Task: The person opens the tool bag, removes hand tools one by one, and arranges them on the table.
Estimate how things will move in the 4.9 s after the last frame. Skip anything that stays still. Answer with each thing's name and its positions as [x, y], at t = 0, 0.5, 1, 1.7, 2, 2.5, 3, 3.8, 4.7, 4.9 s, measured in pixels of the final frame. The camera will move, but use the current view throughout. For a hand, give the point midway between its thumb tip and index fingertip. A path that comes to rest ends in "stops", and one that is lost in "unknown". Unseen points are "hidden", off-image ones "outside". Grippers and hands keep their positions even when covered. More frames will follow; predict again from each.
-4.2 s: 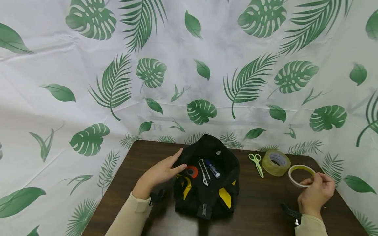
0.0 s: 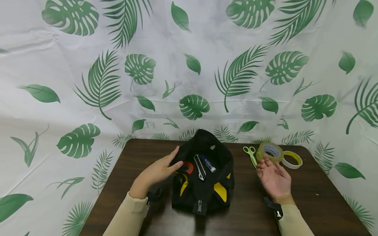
black and white utility knife: [200, 167] [200, 167] [200, 167] [200, 167] [200, 167] [200, 167] [197, 168] [196, 162] [200, 155] [201, 153]
right hand: [272, 158] [238, 146] [202, 138] [197, 153] [199, 158] [201, 160] [198, 161] [200, 160] [203, 148] [202, 146]

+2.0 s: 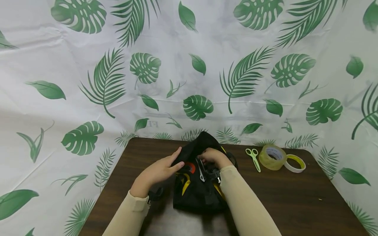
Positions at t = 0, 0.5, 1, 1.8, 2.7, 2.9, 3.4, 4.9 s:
black and white utility knife: [201, 168] [201, 168] [200, 169] [199, 163] [203, 156] [204, 154] [211, 152] [262, 183]
right hand: [202, 159] [203, 160] [200, 162] [203, 161] [206, 149] [205, 147] [212, 145] [265, 176]

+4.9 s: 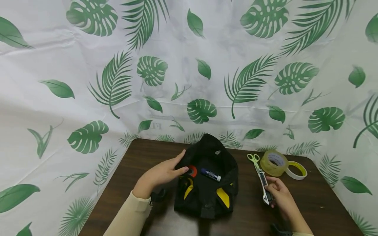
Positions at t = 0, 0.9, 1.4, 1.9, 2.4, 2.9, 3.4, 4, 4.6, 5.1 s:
black and white utility knife: [265, 187] [270, 196] stops
right hand: [266, 180] [268, 189] [270, 190] [270, 190] [271, 188] [275, 180] [258, 173] [228, 165] [214, 153] [202, 156]

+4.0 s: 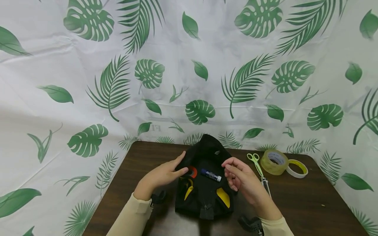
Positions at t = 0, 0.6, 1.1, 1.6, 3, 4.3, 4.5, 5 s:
blue and white glue stick: [211, 175] [211, 175] [211, 175] [211, 175] [204, 168] [207, 161] [209, 161] [214, 162]
right hand: [226, 165] [212, 153] [201, 156] [207, 167] [205, 167] [205, 156] [207, 155] [215, 156]

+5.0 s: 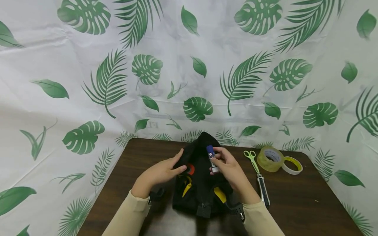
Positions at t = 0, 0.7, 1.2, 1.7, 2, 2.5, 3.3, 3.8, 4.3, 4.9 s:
blue and white glue stick: [213, 159] [242, 160] [271, 176] [281, 184] [277, 184] stops
right hand: [213, 153] [245, 156] [272, 172] [282, 180] [280, 182] [276, 182] [281, 182] [275, 169] [216, 157] [196, 159]

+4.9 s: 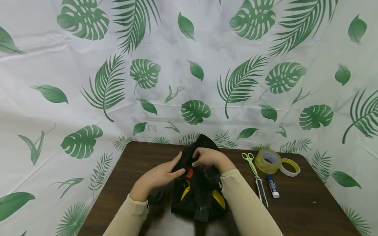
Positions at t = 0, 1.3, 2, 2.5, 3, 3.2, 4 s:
orange tape roll: [188, 173] [189, 171] [192, 170] [194, 167] [202, 174] [203, 169] [242, 171]
right hand: [194, 161] [191, 173] [191, 170] [196, 165] [200, 163] [205, 163] [248, 169]

